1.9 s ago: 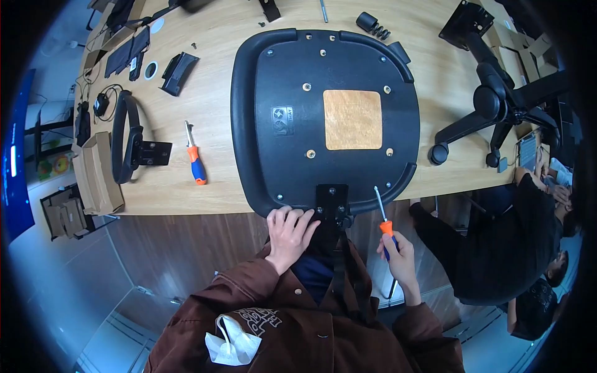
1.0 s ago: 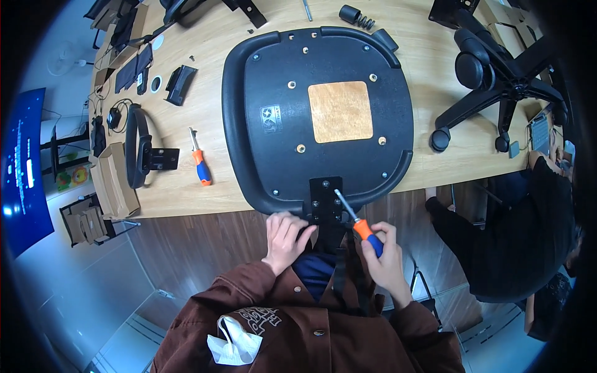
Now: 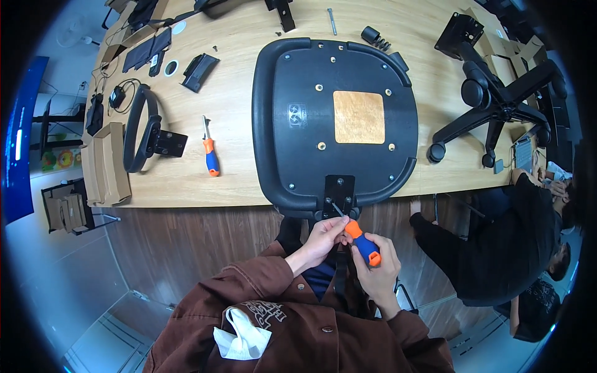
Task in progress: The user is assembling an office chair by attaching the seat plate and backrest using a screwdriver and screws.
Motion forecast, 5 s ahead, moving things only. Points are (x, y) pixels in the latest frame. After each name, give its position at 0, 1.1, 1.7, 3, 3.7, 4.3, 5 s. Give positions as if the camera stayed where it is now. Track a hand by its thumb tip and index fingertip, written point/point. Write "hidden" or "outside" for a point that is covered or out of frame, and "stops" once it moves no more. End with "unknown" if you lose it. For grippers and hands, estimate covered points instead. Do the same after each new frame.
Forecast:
orange and blue screwdriver: (354, 230) (347, 229) (343, 220) (340, 221) (325, 226) (334, 222) (338, 218)
left hand: (344, 217)/(353, 225) (337, 214)/(349, 218) (333, 208)/(345, 210) (280, 187)/(249, 189) (272, 175)/(253, 176) (330, 222)/(325, 212) (336, 215)/(331, 205)
right hand: (355, 249)/(368, 236) (346, 248)/(356, 233) (336, 231)/(347, 224) (342, 209)/(340, 223) (312, 244)/(321, 232) (320, 254)/(339, 217) (321, 228)/(343, 209)

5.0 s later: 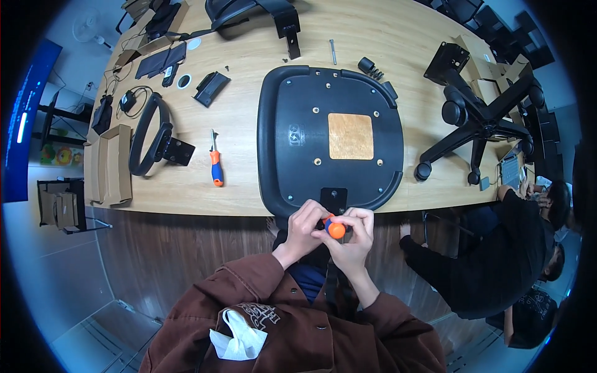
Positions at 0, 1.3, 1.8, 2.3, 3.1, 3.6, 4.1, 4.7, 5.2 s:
orange and blue screwdriver: (333, 225) (341, 215) (390, 215) (390, 244) (368, 249) (376, 253) (378, 249) (386, 227) (380, 244)
small black screw: hidden hidden hidden (252, 190) (240, 171) stops
small black screw: (216, 134) (216, 134) (216, 134) (216, 134) (216, 134) (214, 137) (220, 132) (285, 186) (323, 226)
left hand: (331, 224)/(327, 214) (324, 216)/(325, 207) (323, 213)/(325, 207) (268, 176)/(261, 180) (247, 168)/(238, 168) (217, 140)/(213, 135) (218, 135)/(217, 131) (284, 192)/(280, 185) (317, 230)/(318, 220)
right hand: (317, 232)/(338, 214) (349, 223)/(357, 203) (405, 215)/(417, 199) (399, 223)/(402, 217) (360, 233)/(365, 231) (369, 235)/(372, 234) (370, 231)/(373, 231) (434, 223)/(419, 234) (449, 251)/(419, 266)

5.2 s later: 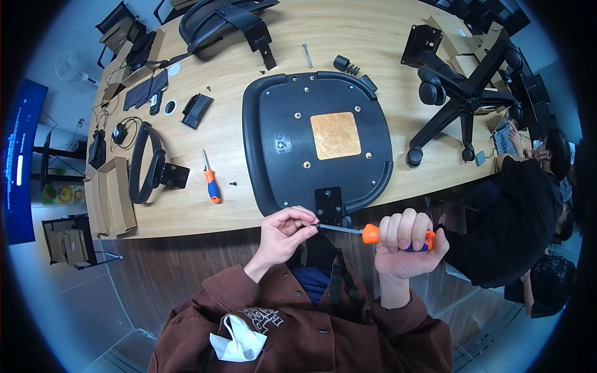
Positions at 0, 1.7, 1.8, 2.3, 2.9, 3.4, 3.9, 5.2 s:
orange and blue screwdriver: (373, 234) (348, 240) (344, 238) (338, 225) (337, 226) (338, 224) (336, 226) (328, 225)
small black screw: (316, 225) (327, 220) (326, 218) (320, 213) (321, 213) (322, 213) hidden hidden
left hand: (314, 230)/(312, 220) (322, 221)/(327, 220) (320, 218)/(325, 216) (318, 216)/(325, 212) (318, 216)/(325, 215) (317, 215)/(324, 214) (318, 211)/(325, 214) (326, 227)/(322, 217)
right hand: (445, 230)/(416, 250) (368, 259)/(357, 259) (364, 254)/(354, 255) (353, 241)/(347, 241) (346, 240)/(342, 240) (347, 239)/(344, 227) (338, 239)/(340, 225) (324, 236)/(334, 219)

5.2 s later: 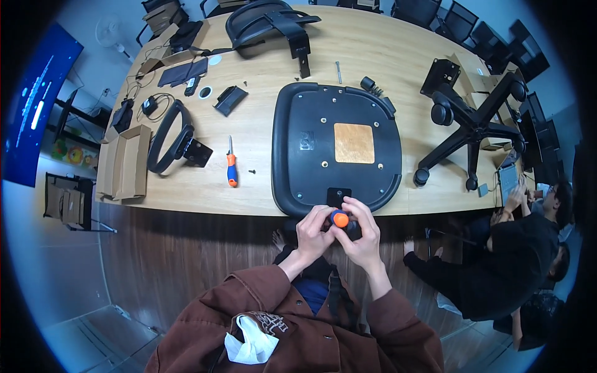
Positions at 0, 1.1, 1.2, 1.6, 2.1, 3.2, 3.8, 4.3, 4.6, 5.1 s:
orange and blue screwdriver: (338, 217) (342, 211) (344, 211) (353, 213) (361, 212) (343, 210) (340, 209) (333, 209) (340, 208) (342, 207)
left hand: (335, 221)/(333, 210) (330, 212)/(328, 208) (331, 212)/(328, 210) (330, 213)/(328, 209) (330, 214)/(330, 206) (329, 214)/(328, 209) (330, 213)/(328, 209) (331, 214)/(331, 206) (333, 215)/(333, 209) (337, 219)/(340, 198)
right hand: (333, 226)/(345, 210) (351, 222)/(354, 204) (352, 222)/(358, 204) (365, 222)/(373, 205) (373, 220)/(382, 205) (355, 220)/(358, 200) (355, 219)/(353, 197) (337, 220)/(333, 199) (335, 214)/(353, 197) (351, 212)/(349, 195)

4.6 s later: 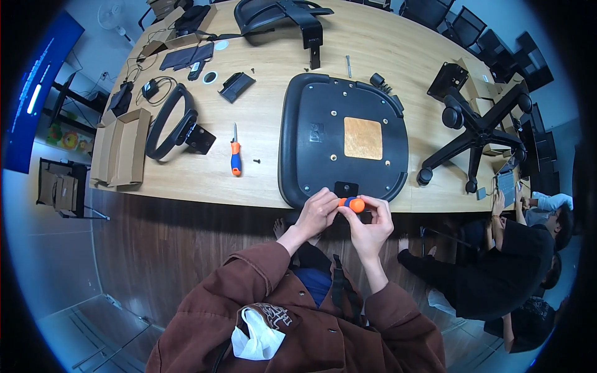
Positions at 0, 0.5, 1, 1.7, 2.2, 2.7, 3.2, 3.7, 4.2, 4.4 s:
orange and blue screwdriver: (347, 203) (349, 202) (347, 205) (352, 210) (350, 206) (349, 205) (352, 206) (342, 206) (359, 207) (353, 210)
left hand: (338, 210)/(338, 204) (343, 214)/(346, 193) (333, 210)/(334, 201) (341, 215)/(339, 201) (347, 213)/(348, 199) (345, 210)/(344, 199) (347, 211)/(348, 199) (347, 207)/(345, 197) (329, 215)/(320, 200) (330, 221)/(321, 207)
right hand: (343, 209)/(362, 192) (360, 208)/(359, 191) (355, 216)/(358, 198) (349, 205)/(369, 215) (351, 212)/(359, 199) (346, 213)/(359, 195) (349, 208)/(370, 196) (338, 215)/(349, 199) (365, 205)/(382, 209) (353, 206)/(377, 218)

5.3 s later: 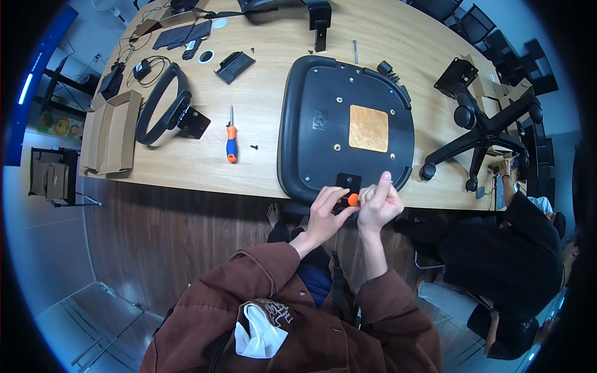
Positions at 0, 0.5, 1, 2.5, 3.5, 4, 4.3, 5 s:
orange and blue screwdriver: (355, 200) (351, 205) (353, 205) (358, 196) (356, 200) (357, 203) (355, 205) (380, 259)
left hand: (352, 208)/(350, 194) (347, 211)/(349, 201) (347, 206)/(364, 212) (351, 194)/(365, 204) (349, 198)/(366, 204) (349, 201)/(362, 209) (347, 199)/(360, 209) (334, 201)/(315, 209)
right hand: (381, 173)/(368, 199) (328, 208)/(345, 218) (384, 187)/(367, 215) (357, 197)/(371, 210) (356, 202)/(366, 214) (365, 192)/(359, 218) (375, 194)/(360, 217) (388, 227)/(385, 240)

